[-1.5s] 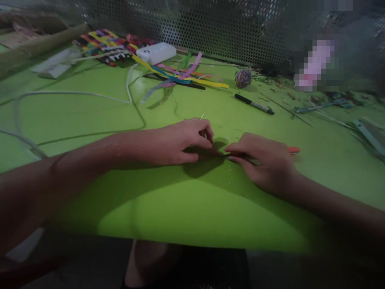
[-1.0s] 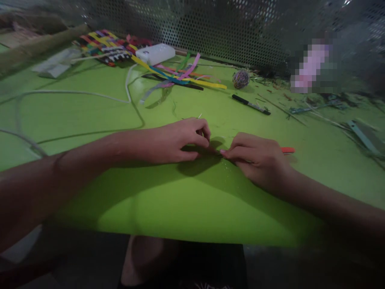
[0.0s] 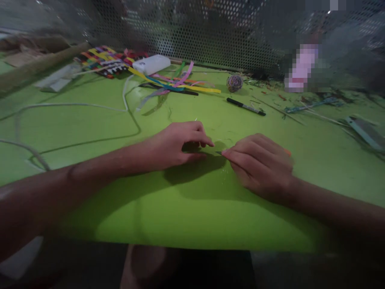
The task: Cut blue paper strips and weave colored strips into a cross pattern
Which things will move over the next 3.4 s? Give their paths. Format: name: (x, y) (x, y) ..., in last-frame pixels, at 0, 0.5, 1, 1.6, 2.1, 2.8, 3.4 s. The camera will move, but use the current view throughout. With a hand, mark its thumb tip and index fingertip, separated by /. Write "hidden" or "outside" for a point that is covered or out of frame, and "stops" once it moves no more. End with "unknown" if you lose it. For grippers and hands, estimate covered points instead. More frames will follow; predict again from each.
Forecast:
left hand: (204, 153)/(213, 148) (213, 151)/(208, 155) (213, 151)/(209, 154) (208, 147)/(203, 154) (195, 132)/(188, 135) (187, 118)/(182, 121) (156, 149)/(172, 138)
right hand: (227, 156)/(224, 164) (224, 156)/(222, 164) (227, 153)/(222, 161) (231, 151)/(226, 159) (228, 148)/(223, 152) (223, 146)/(220, 140) (255, 159)/(250, 140)

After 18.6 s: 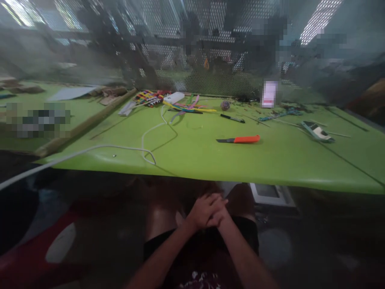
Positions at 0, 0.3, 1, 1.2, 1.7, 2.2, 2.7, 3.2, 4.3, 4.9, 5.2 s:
orange-handled knife: (239, 140) (239, 140) (239, 140) (239, 140) (239, 140) (239, 140) (239, 140) (234, 133) (229, 111) (226, 117) (227, 115)
blue paper strip: (183, 110) (183, 110) (183, 110) (191, 108) (194, 105) (188, 81) (200, 104) (206, 103) (221, 101) (219, 108) (217, 110)
left hand: (220, 216)/(226, 203) (201, 208)/(207, 202) unknown

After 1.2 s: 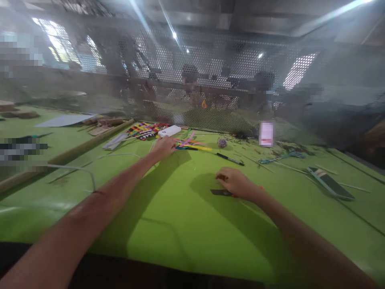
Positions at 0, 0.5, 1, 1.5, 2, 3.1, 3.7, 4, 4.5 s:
orange-handled knife: (235, 193) (235, 193) (235, 193) (235, 193) (231, 185) (225, 160) (222, 165) stops
blue paper strip: (183, 148) (185, 148) (177, 128) (190, 152) (197, 151) (214, 155) (212, 161) stops
left hand: (175, 148)/(176, 148) (174, 150)/(176, 151) (174, 134)/(173, 134) (193, 150)/(190, 149) (198, 153)/(193, 151) (216, 163)/(210, 161) (215, 167)/(210, 167) stops
right hand: (219, 180)/(218, 183) (216, 177)/(213, 179) (216, 187)/(219, 182) (225, 188)/(226, 188) (226, 189)/(225, 185) (213, 154)/(214, 157) (212, 164)/(210, 164) (210, 163)/(209, 164) (211, 162)/(210, 161)

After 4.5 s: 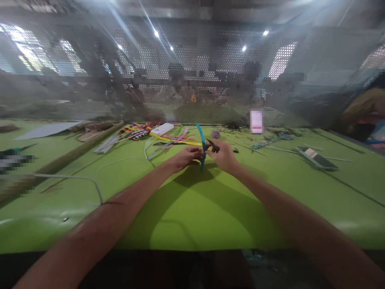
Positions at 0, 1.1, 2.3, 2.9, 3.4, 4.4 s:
orange-handled knife: (217, 149) (216, 149) (218, 147) (216, 149) (216, 149) (212, 156)
blue paper strip: (204, 147) (202, 148) (208, 147) (205, 151) (203, 153) (199, 155)
right hand: (206, 151)/(205, 150) (201, 147)/(205, 151) (208, 145)/(214, 151) (207, 147)/(206, 148) (207, 147)/(213, 151) (202, 152)/(208, 158)

